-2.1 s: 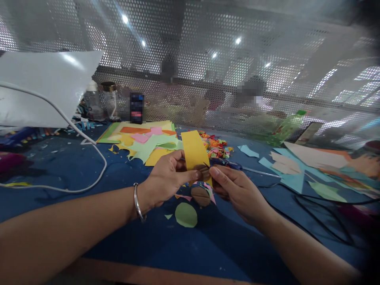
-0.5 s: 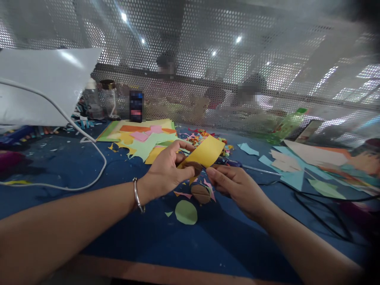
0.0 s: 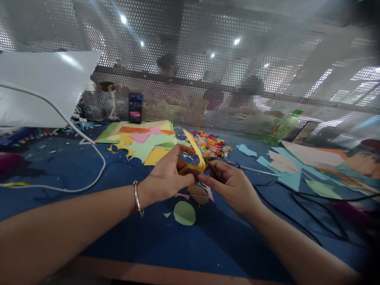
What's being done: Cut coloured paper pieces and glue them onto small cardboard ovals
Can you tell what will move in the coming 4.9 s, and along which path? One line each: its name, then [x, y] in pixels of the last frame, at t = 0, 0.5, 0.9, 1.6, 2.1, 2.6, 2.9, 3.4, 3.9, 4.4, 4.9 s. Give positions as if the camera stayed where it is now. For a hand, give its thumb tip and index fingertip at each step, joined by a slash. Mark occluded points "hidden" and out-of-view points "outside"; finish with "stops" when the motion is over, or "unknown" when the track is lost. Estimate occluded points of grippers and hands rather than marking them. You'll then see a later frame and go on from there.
yellow paper strip: [196, 152] [204, 148] [202, 144] [199, 147] [228, 153] [233, 151] [223, 149] [225, 147] [230, 157] [232, 170] [220, 162]
small brown cardboard oval: [191, 172] [195, 170] [184, 159] [188, 159] [195, 168] [195, 170] [195, 169] [196, 170] [193, 168] [190, 164] [183, 159]
small dark scissors: [209, 165] [217, 164] [203, 166] [204, 168] [207, 169] stops
left hand: [196, 179]/[194, 156] [202, 172]/[191, 166] [192, 160]/[185, 155] [196, 160]/[188, 155] [204, 171]/[194, 165] [204, 171]/[193, 166] [203, 170]/[192, 163] [203, 171]/[194, 166] [201, 170]/[193, 164] [195, 169]/[192, 161] [190, 162]/[184, 156]
right hand: [198, 176]/[199, 173] [203, 171]/[202, 169] [205, 165]/[200, 181] [207, 164]/[203, 182] [208, 165]/[207, 185] [208, 165]/[205, 184] [209, 164]/[206, 183] [207, 165]/[207, 185] [206, 166]/[210, 187] [207, 164]/[205, 184] [208, 161]/[203, 183]

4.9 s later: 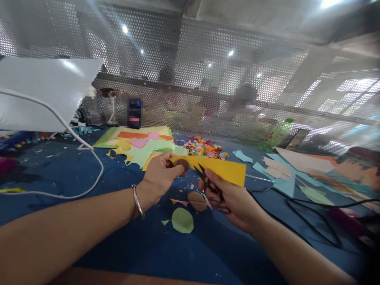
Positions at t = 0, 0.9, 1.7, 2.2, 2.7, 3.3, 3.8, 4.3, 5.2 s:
yellow paper strip: [217, 169] [221, 173] [217, 169] [216, 168] [212, 170] [199, 168] [195, 167] [196, 167] [199, 183]
small brown cardboard oval: [181, 165] [188, 173] [192, 176] stops
left hand: [188, 169]/[182, 163] [194, 179]/[192, 173] [197, 179]/[194, 176] [198, 178]/[194, 178] [199, 177]/[195, 178] [198, 179]/[195, 180] [198, 181]/[197, 180] [199, 181]/[195, 177] [199, 179]/[199, 177]
right hand: [205, 168]/[201, 189] [201, 171]/[201, 191] [202, 172]/[203, 193] [203, 171]/[203, 192] [203, 172]/[205, 193] [203, 174]/[208, 194] stops

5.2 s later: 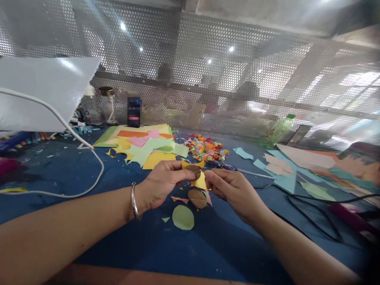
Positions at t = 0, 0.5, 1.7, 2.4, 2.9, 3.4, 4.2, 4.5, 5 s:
yellow paper strip: [199, 180] [200, 183] [201, 189] [206, 189] [196, 188] stops
small brown cardboard oval: [193, 172] [193, 172] [193, 180] [194, 175] [184, 155] [187, 171] [196, 179] [191, 174] [193, 174]
small dark scissors: hidden hidden [204, 173] [211, 170] [223, 162] [220, 165] [213, 172] [206, 172] [204, 171]
left hand: [199, 176]/[199, 175] [199, 178]/[199, 178] [202, 189]/[199, 184] [202, 174]/[194, 177] [191, 158]/[188, 160] [192, 171]/[192, 176] [207, 179]/[197, 179] [197, 173]/[194, 174] [197, 173]/[196, 174]
right hand: [205, 172]/[211, 191] [204, 173]/[210, 191] [197, 177]/[202, 186] [202, 173]/[203, 183] [226, 152]/[217, 170] [201, 173]/[207, 189] [200, 177]/[204, 184] [209, 167]/[203, 181] [205, 169]/[205, 188]

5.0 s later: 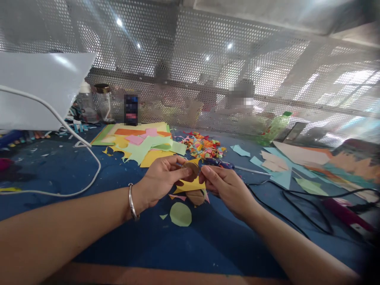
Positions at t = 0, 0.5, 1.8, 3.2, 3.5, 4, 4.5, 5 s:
right hand: [202, 166]/[202, 185] [202, 166]/[204, 187] [202, 169]/[208, 188] [201, 170]/[209, 189] [202, 170]/[209, 189] [200, 170]/[209, 189] [202, 168]/[209, 187] [203, 168]/[208, 186]

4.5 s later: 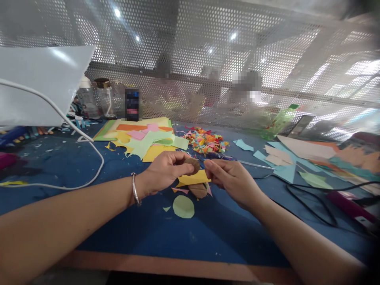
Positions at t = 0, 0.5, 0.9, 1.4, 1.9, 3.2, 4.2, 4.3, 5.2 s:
yellow paper strip: [194, 178] [194, 178] [194, 178] [194, 178] [194, 178] [193, 170] [194, 166] stops
small brown cardboard oval: [192, 165] [192, 167] [188, 164] [177, 167] [180, 162] hidden [181, 155] stops
small dark scissors: [201, 164] [201, 163] [201, 163] [200, 161] [200, 167] [203, 165] [207, 172] [206, 171] [209, 173]
left hand: [196, 169]/[196, 171] [198, 168]/[196, 168] [192, 161]/[189, 168] [174, 162]/[174, 163] [176, 162]/[177, 163] [183, 163]/[187, 159] [180, 157]/[180, 155] [184, 158]/[181, 160] [174, 160]/[174, 162]
right hand: [204, 161]/[211, 180] [205, 161]/[210, 179] [202, 162]/[209, 176] [203, 162]/[213, 177] [200, 169]/[214, 182] [203, 166]/[211, 174] [202, 172]/[213, 177] [203, 172]/[214, 176] [205, 176]/[215, 177]

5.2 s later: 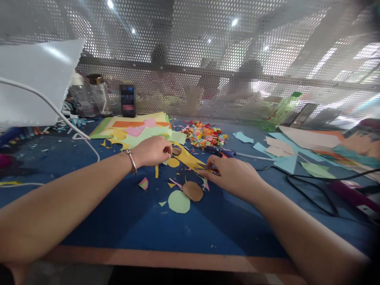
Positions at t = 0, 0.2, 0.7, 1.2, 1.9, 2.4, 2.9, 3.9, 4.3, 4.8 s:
light green paper oval: [179, 202] [179, 202] [181, 204] [188, 157] [194, 158] [190, 160] [193, 163] [195, 162] [195, 161] [199, 164]
left hand: [169, 155]/[170, 157] [184, 187]/[180, 180] [177, 204]/[177, 198] [185, 161]/[185, 155] [195, 162]/[194, 160] [197, 165]/[194, 157] [196, 168]/[196, 165] [199, 168]/[194, 155] [198, 165]/[193, 154] [185, 167]/[188, 156]
right hand: [201, 170]/[212, 170] [202, 171]/[211, 171] [201, 172]/[211, 172] [203, 172]/[211, 173] [201, 166]/[199, 170] [200, 168]/[197, 172] [199, 166]/[200, 171] [198, 163]/[201, 161] [196, 166]/[200, 168] [202, 169]/[206, 172]

